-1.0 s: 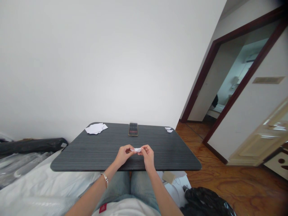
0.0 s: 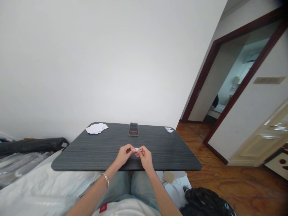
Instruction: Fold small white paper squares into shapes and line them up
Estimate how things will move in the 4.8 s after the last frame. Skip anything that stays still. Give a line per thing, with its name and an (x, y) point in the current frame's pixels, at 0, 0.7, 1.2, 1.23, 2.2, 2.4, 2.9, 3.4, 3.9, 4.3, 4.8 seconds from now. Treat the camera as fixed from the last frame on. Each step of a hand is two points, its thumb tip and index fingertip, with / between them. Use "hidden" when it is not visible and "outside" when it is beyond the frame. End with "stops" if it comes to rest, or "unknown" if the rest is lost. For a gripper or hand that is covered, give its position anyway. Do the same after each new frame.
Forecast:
left hand: (136, 150)/(135, 152) (136, 150)/(134, 152) (136, 152)/(134, 152) (136, 152)/(134, 152) (134, 148)/(133, 147) (134, 147)/(133, 146) (137, 151)/(136, 150) (135, 150)/(136, 149) (136, 151)/(135, 147) (135, 148)/(135, 145) (136, 151)/(137, 149)

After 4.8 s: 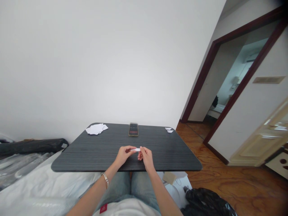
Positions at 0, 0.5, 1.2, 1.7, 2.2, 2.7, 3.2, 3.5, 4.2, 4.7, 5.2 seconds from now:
right hand: (141, 147)/(139, 153) (138, 150)/(139, 149) (137, 151)/(138, 150) (138, 153)/(136, 150) (138, 154)/(138, 148) (138, 154)/(138, 148) (138, 153)/(137, 150) (137, 152)/(136, 150) (140, 151)/(138, 152) stops

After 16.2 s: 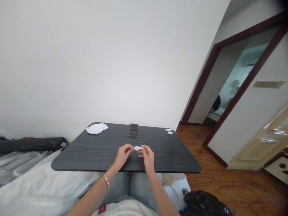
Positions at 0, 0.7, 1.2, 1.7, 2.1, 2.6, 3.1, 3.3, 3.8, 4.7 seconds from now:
small white folded paper boat: (138, 148) (138, 148) (138, 148) (146, 143) (163, 141) (162, 141) (170, 139) (171, 137) (172, 135) (173, 135)
left hand: (133, 150)/(134, 151) (134, 150)/(136, 150) (135, 151)/(136, 149) (134, 148)/(134, 143) (134, 148)/(134, 144) stops
right hand: (143, 148)/(141, 147) (144, 148)/(142, 148) (143, 148)/(142, 148) (151, 144)/(151, 144) (169, 140)/(168, 141) (166, 143)/(167, 141) (174, 139)/(173, 139) (175, 138)/(174, 138) (176, 134)/(174, 135) (178, 134)/(175, 133)

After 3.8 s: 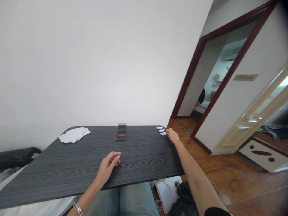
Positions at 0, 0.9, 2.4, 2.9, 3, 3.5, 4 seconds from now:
right hand: (168, 133)/(166, 133) (170, 132)/(167, 131) (168, 133)/(166, 134) (168, 133)/(166, 134) (168, 133)/(166, 134) (170, 132)/(167, 132) (142, 146)/(142, 138)

